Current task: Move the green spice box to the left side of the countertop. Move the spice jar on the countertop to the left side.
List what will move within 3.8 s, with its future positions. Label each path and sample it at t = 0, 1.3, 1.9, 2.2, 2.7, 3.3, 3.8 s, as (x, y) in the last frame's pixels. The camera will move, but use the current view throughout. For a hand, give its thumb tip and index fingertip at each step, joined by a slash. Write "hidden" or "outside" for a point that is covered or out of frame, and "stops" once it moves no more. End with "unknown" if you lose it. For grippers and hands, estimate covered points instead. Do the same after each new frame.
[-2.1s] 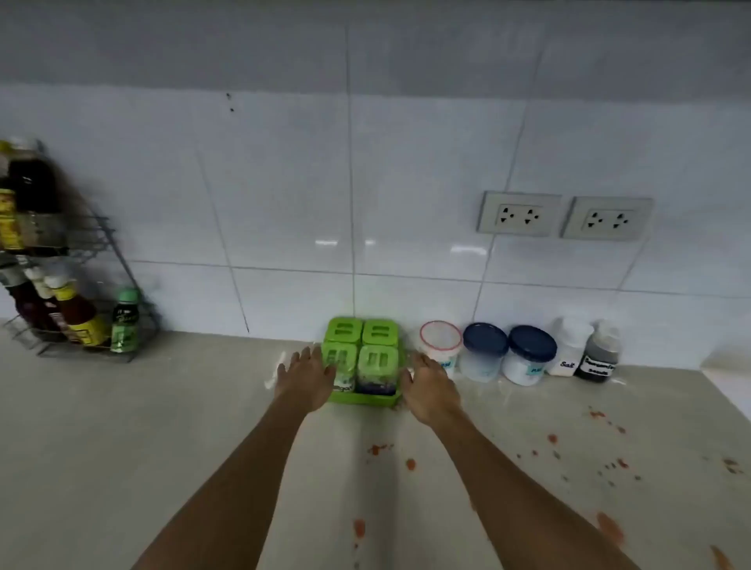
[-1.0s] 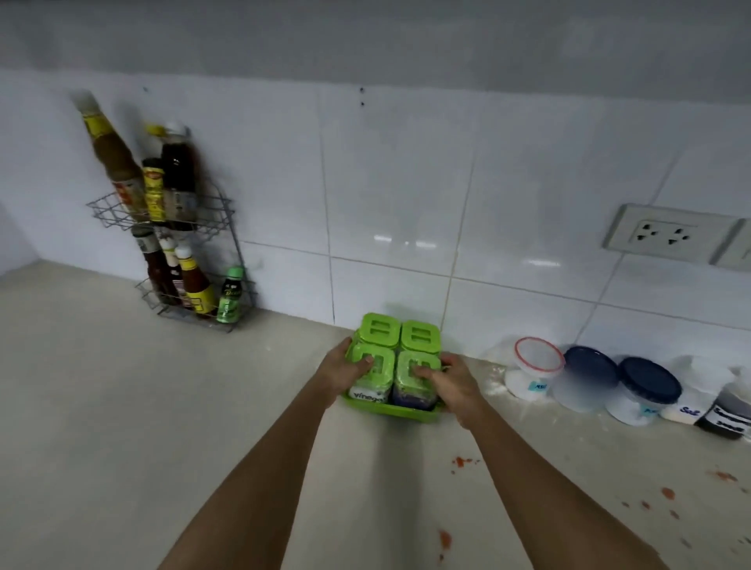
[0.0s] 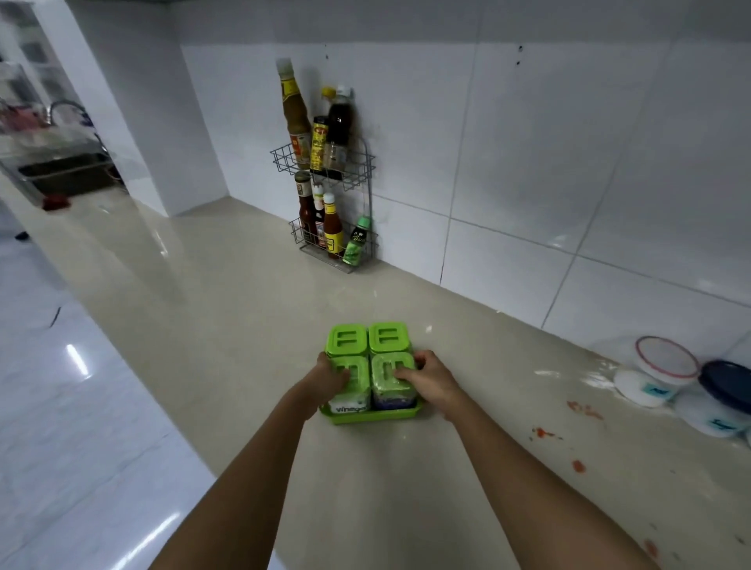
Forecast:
green spice box: (371, 373) (313, 376) stops
jar with red-rimmed lid: (655, 371) (655, 371) (655, 371) (656, 370) (592, 337) (401, 323) (394, 327)
blue-lidded sugar jar: (718, 398) (718, 398) (718, 398) (719, 395) (683, 362) (452, 325) (424, 325)
left hand: (347, 368)/(339, 358) (395, 360)/(399, 331) (676, 385)/(662, 337) (686, 394)/(659, 340) (623, 348)/(594, 303) (421, 325)/(395, 288) (408, 331)/(382, 295)
right hand: (389, 373)/(404, 363) (466, 373)/(473, 364) (729, 404)/(750, 374) (709, 396)/(727, 367) (671, 351)/(695, 327) (443, 321)/(452, 297) (414, 337)/(421, 308)

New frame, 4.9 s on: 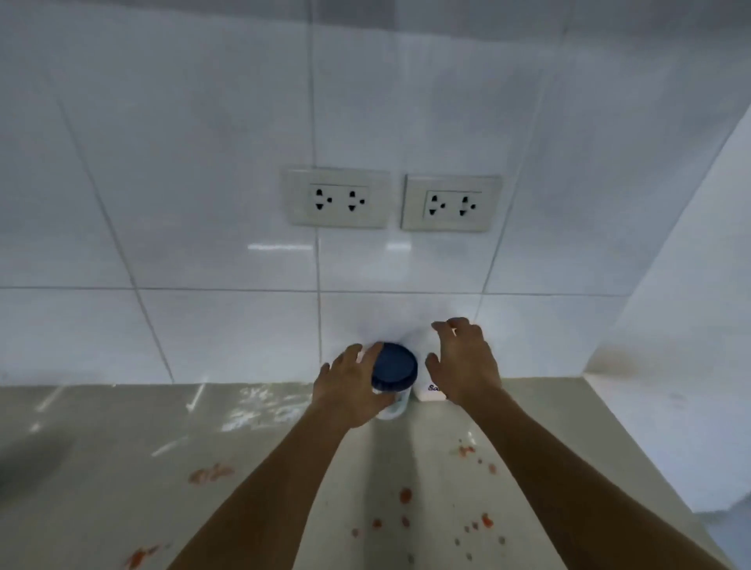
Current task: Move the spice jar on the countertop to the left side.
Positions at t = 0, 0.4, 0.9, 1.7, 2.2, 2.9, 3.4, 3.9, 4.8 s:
blue-lidded MSG jar: (393, 378) (396, 378) (240, 385) outside outside hidden hidden outside outside
white salt bottle: (427, 378) (436, 378) (338, 375) outside outside stops
labeled dark spice bottle: hidden (463, 396) (463, 396) (463, 396) (463, 396) (463, 396) (471, 374) (405, 388) outside
left hand: (397, 391)/(377, 340) (418, 390)/(392, 348) (261, 396)/(233, 350) outside outside (392, 462)/(378, 419) (401, 461)/(385, 420) (340, 467)/(324, 428) outside
right hand: (430, 351)/(436, 321) (424, 352)/(428, 323) (324, 348)/(314, 325) outside outside (460, 362)/(466, 319) (469, 360)/(467, 330) (391, 383)/(393, 342) outside

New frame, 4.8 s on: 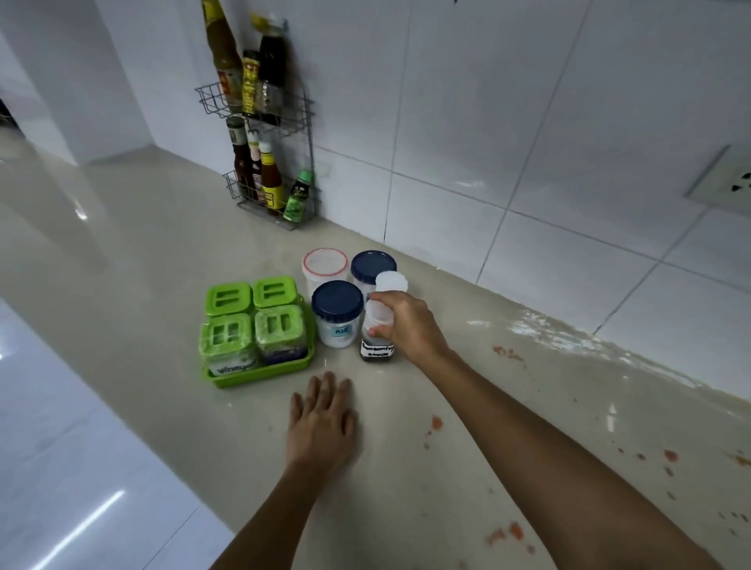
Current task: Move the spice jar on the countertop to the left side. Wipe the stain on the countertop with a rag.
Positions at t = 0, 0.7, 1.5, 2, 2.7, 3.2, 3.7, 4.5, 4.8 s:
blue rag with black trim: hidden outside outside outside outside (542, 346) (507, 314) (507, 311) (523, 319)
left hand: (351, 411)/(346, 374) (360, 420)/(355, 385) outside outside (552, 504)/(550, 469) (461, 346)/(459, 327) (459, 333)/(456, 307) stops
right hand: (370, 334)/(372, 296) (448, 384)/(451, 355) outside outside outside/(735, 542) (522, 337)/(531, 312) (480, 316)/(483, 297) (483, 315)/(481, 300) (501, 325)/(497, 310)

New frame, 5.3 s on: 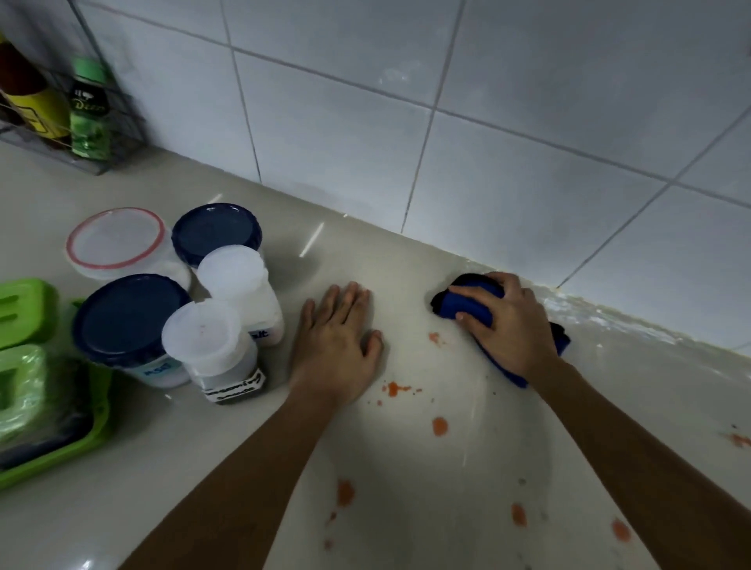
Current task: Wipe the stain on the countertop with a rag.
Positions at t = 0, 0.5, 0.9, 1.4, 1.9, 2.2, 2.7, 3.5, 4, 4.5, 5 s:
blue rag with black trim: (498, 324) (511, 334) (479, 291) (478, 310) (561, 355) (533, 319) (479, 308) (518, 306) (503, 294) (398, 247) (380, 236)
right hand: (460, 309)/(456, 282) (479, 325)/(479, 302) (454, 275)/(459, 257) (447, 293)/(457, 272) (532, 329)/(547, 315) (506, 295)/(520, 281) (455, 288)/(467, 273) (493, 278)/(512, 272) (472, 286)/(471, 265) (371, 248)/(365, 226) (361, 239)/(358, 214)

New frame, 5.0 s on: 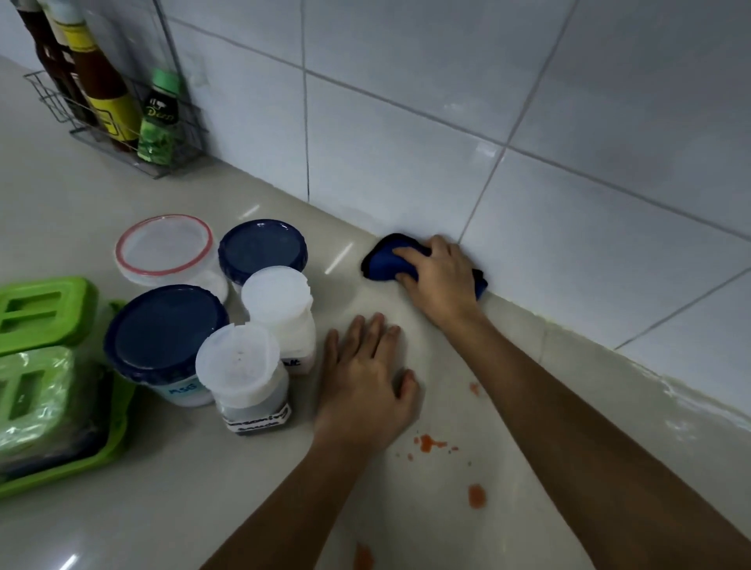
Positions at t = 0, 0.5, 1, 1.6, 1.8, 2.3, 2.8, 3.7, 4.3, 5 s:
blue rag with black trim: (421, 271) (567, 359) (636, 411) outside (734, 436) outside (679, 399) (672, 394) outside outside
left hand: (411, 367)/(397, 314) (411, 369)/(396, 320) (447, 380)/(435, 347) (635, 439)/(590, 381) (633, 440)/(593, 381) (631, 443)/(580, 383) (634, 434)/(589, 368) (606, 433)/(553, 363) (750, 486)/(711, 423) outside/(710, 438)
right hand: (401, 273)/(401, 247) (542, 356)/(545, 325) (611, 402)/(610, 365) outside (705, 422)/(700, 389) outside (657, 396)/(646, 361) (649, 393)/(639, 361) outside outside

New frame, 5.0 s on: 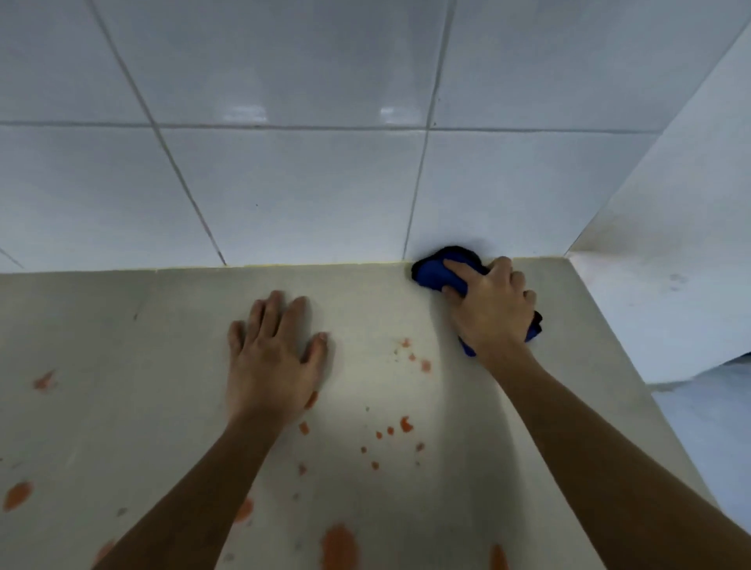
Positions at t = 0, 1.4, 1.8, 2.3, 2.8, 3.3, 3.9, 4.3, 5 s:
blue rag with black trim: (474, 294) (566, 307) (476, 344) (463, 340) (498, 339) (611, 383) (613, 390) (611, 393) (635, 419)
left hand: (321, 335)/(300, 299) (319, 340)/(299, 308) (326, 336)/(299, 296) (333, 348)/(304, 297) (337, 344)/(309, 294) (507, 434)/(477, 359) (503, 433)/(475, 355) (504, 432)/(475, 355) (497, 436)/(469, 361)
right hand: (451, 280)/(456, 253) (544, 291)/(550, 267) (444, 332)/(439, 295) (434, 332)/(431, 297) (467, 326)/(469, 289) (581, 364)/(590, 328) (592, 367)/(597, 334) (586, 371)/(588, 334) (606, 400)/(608, 359)

